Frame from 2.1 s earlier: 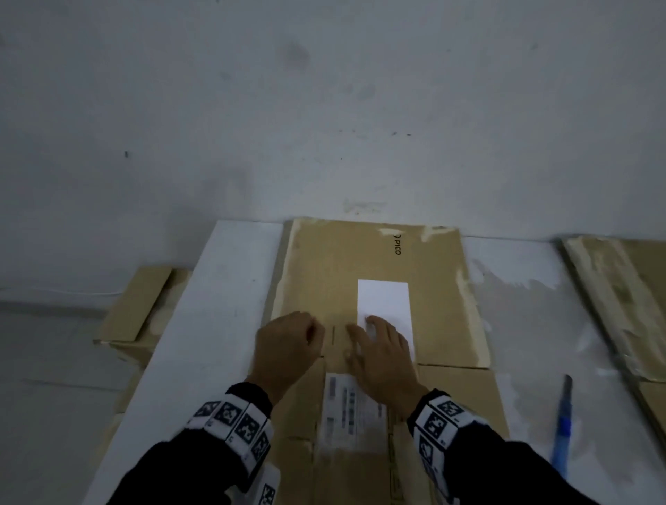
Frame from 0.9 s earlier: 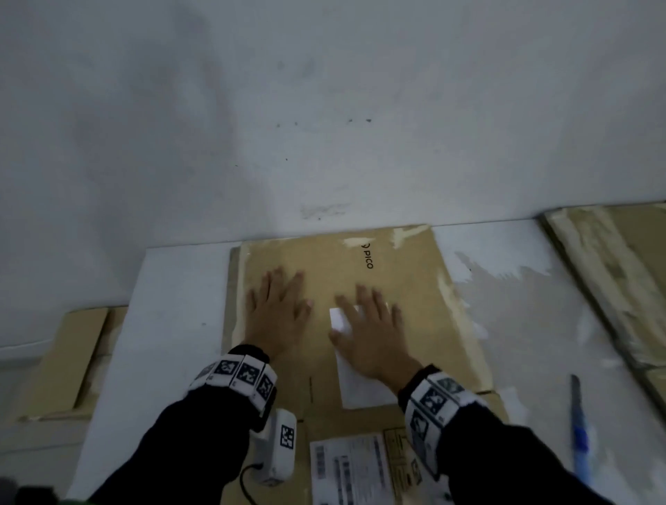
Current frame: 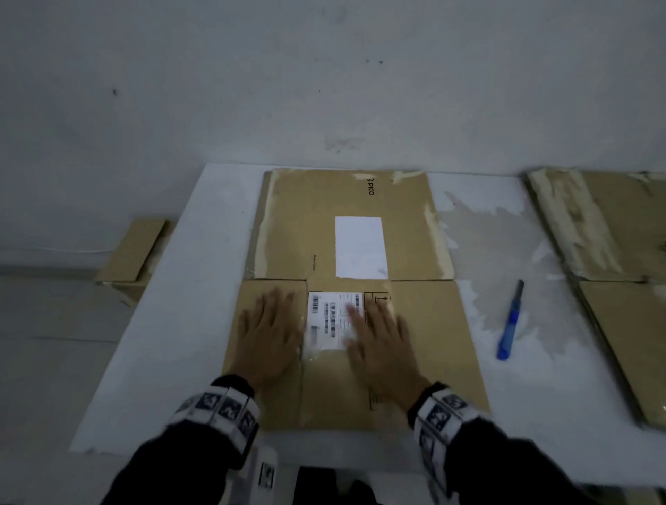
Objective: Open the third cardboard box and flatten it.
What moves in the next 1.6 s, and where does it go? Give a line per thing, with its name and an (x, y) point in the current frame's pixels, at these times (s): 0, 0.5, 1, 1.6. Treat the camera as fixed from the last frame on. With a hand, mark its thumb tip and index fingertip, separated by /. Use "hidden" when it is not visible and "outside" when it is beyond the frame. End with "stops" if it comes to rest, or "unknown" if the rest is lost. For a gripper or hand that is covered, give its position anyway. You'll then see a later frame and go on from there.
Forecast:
flattened cardboard box with white labels: (352, 283) (353, 290) (358, 324) (610, 324)
left hand: (298, 328)/(287, 292) (300, 379)/(286, 346) (251, 363)/(251, 357) (462, 345)/(444, 371)
right hand: (349, 341)/(354, 311) (363, 398)/(358, 356) (474, 403)/(481, 397) outside

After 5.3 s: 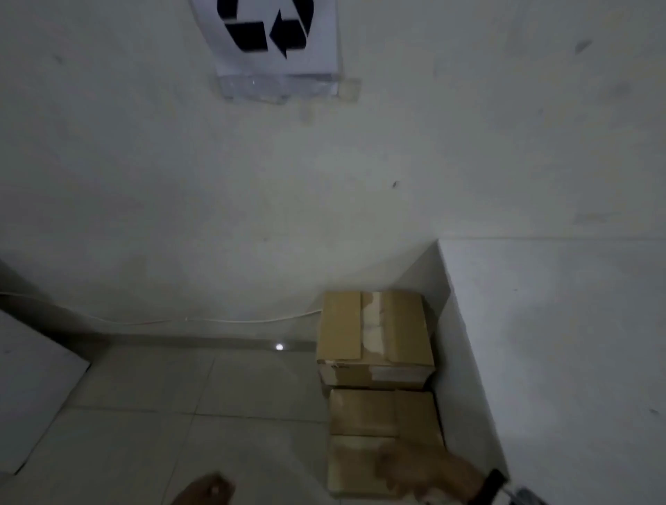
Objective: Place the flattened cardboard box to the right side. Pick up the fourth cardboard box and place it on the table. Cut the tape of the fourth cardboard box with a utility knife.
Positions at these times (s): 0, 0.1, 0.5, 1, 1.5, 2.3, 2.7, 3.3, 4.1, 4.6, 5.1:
small taped cardboard box: (375, 335) (375, 335) (370, 334) (364, 328) (373, 244) outside outside outside outside outside outside

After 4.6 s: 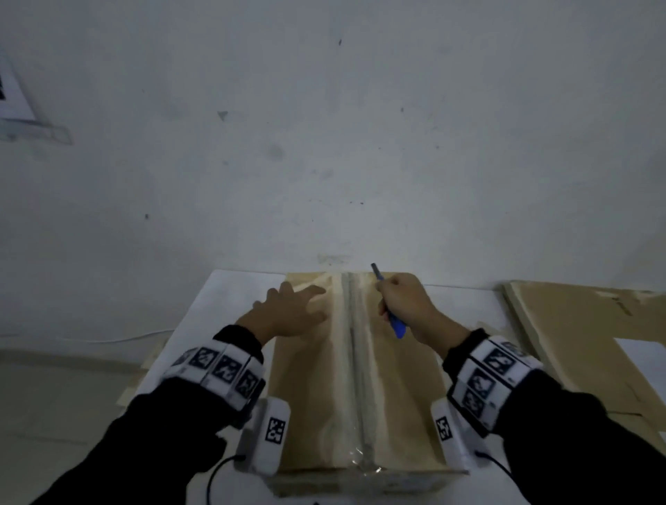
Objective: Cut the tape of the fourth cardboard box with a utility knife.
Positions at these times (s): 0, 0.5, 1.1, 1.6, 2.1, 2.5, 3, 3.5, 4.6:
small taped cardboard box: (359, 383) (355, 375) (353, 377) (354, 376) (353, 376) (352, 375) (354, 378) (342, 384) (356, 392)
blue utility knife: (388, 302) (362, 309) (358, 311) (360, 306) (367, 329) (374, 348) (373, 372) (373, 375) (378, 458)
left hand: (328, 317)/(323, 290) (329, 307)/(327, 280) (327, 305)/(327, 279) (327, 305)/(327, 279) (327, 305)/(327, 278) (327, 306)/(328, 280) (330, 306)/(331, 293) (337, 398)/(333, 366) (335, 422)/(336, 399)
right hand: (384, 282)/(383, 300) (351, 295)/(357, 306) (352, 298)/(351, 299) (350, 295)/(350, 300) (353, 313)/(356, 322) (356, 331)/(360, 341) (353, 350)/(364, 359) (349, 352)/(359, 365) (363, 432)/(368, 458)

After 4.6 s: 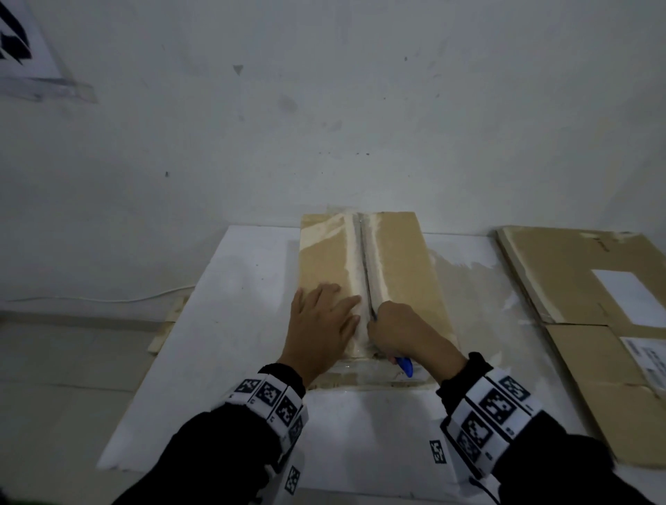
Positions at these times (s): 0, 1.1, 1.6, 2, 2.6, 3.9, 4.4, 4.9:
blue utility knife: (389, 343) (411, 391) (419, 400) (438, 420) (431, 392) (464, 390) (460, 379) (453, 383)
left hand: (354, 320)/(352, 309) (357, 326)/(361, 305) (357, 323)/(360, 304) (366, 361)/(352, 310) (347, 341)/(336, 327) (355, 351)/(372, 327) (384, 336)/(375, 321) (394, 324)/(390, 327)
right hand: (377, 324)/(382, 335) (387, 362)/(398, 381) (395, 378)/(400, 397) (406, 389)/(413, 407) (399, 368)/(385, 350) (434, 365)/(424, 342) (440, 357)/(433, 327) (434, 364)/(431, 333)

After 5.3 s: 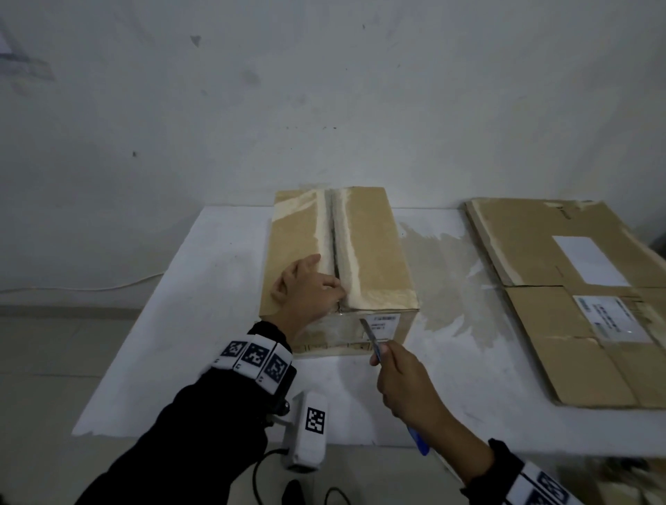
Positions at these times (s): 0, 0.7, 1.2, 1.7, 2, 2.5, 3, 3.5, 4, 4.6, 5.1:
small taped cardboard box: (338, 268) (337, 269) (338, 268) (337, 268) (336, 271) (318, 266) (323, 243) stops
blue utility knife: (394, 386) (356, 369) (340, 373) (396, 361) (416, 303) (390, 268) (367, 279) (380, 256) (364, 258) (361, 303) (359, 300)
left hand: (350, 288)/(349, 289) (349, 286)/(346, 280) (351, 280)/(345, 273) (341, 289)/(342, 254) (358, 320)/(355, 275) (280, 269)/(281, 247) (286, 243)/(283, 237) (308, 300)/(295, 236) (316, 278)/(297, 255) (308, 272)/(295, 259) (309, 273)/(298, 256)
right hand: (381, 346)/(370, 368) (359, 329)/(345, 340) (344, 328)/(330, 345) (364, 336)/(384, 358) (393, 290)/(416, 311) (373, 260)/(383, 279) (354, 269)/(353, 278) (345, 287)/(373, 273) (347, 315)/(366, 279) (345, 291)/(343, 261) (344, 290)/(341, 261)

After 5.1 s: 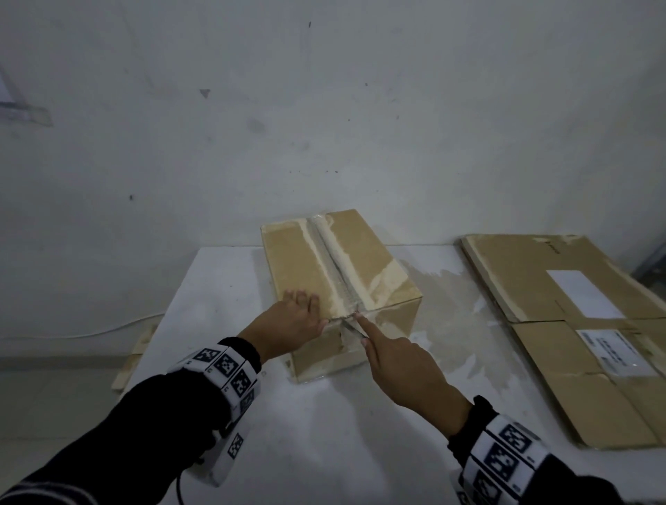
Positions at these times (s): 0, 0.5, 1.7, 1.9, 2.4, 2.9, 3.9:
blue utility knife: (381, 350) (378, 345) (406, 323) (406, 322) (410, 328) (404, 382) (365, 366)
left hand: (325, 321)/(310, 303) (327, 318)/(311, 306) (332, 323)/(359, 297) (347, 326)/(352, 306) (373, 307)/(355, 324) (363, 307)/(361, 308) (364, 293)/(360, 297)
right hand: (365, 339)/(358, 308) (356, 326)/(355, 308) (393, 307)/(386, 299) (393, 307)/(387, 302) (398, 310)/(391, 303) (397, 345)/(390, 368) (362, 327)/(354, 346)

